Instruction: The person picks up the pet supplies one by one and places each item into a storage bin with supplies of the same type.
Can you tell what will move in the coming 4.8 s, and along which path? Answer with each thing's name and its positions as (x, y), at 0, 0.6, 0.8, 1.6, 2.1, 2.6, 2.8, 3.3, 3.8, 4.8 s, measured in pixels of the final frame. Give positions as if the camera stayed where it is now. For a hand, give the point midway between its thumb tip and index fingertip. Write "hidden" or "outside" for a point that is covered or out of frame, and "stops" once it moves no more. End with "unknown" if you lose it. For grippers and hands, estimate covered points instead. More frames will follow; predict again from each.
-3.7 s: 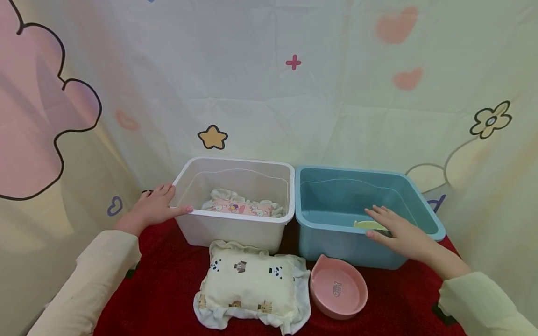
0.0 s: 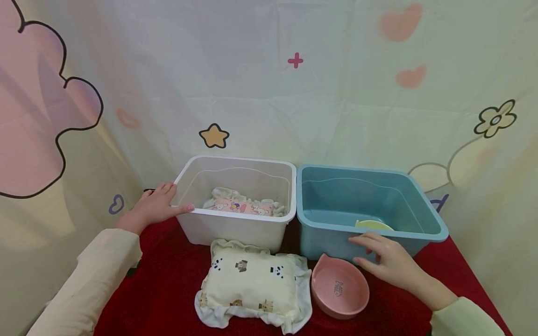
right hand: (350, 246) (346, 252) (345, 254) (344, 261) (345, 263) (347, 267) stops

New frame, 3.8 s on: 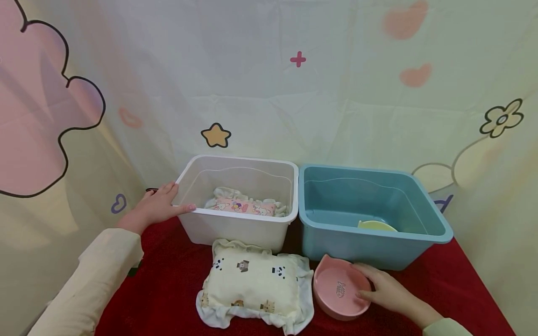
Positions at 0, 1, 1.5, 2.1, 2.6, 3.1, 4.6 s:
right hand: (348, 271) (350, 270) (353, 268) (354, 267) (355, 267) (355, 268) (356, 262)

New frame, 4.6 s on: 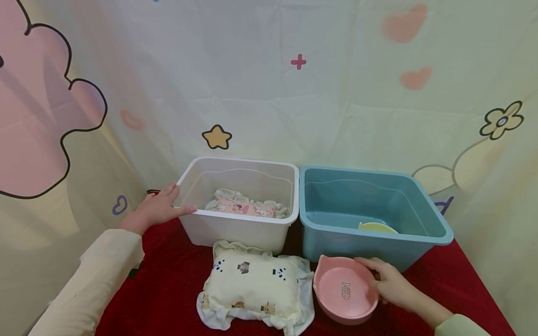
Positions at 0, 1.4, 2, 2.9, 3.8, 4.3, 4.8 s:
pink cat-shaped pet bowl: (346, 289) (347, 283) (348, 280) (352, 274) (354, 268) (354, 264) (353, 261)
right hand: (357, 263) (356, 255) (355, 250) (361, 243) (362, 236) (361, 233) (362, 229)

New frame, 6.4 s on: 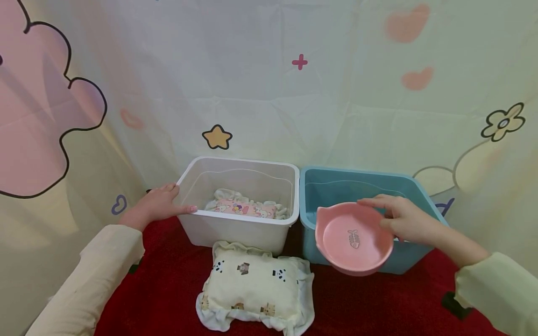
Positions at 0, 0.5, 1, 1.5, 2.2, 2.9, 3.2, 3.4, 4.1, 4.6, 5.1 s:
pink cat-shaped pet bowl: (354, 238) (354, 234) (356, 228) (355, 222) (350, 213) (347, 204) (346, 200) (344, 198) (341, 195) (342, 193) (340, 191)
right hand: (365, 209) (365, 205) (366, 200) (365, 195) (360, 188) (357, 180) (357, 177) (355, 176) (351, 173) stops

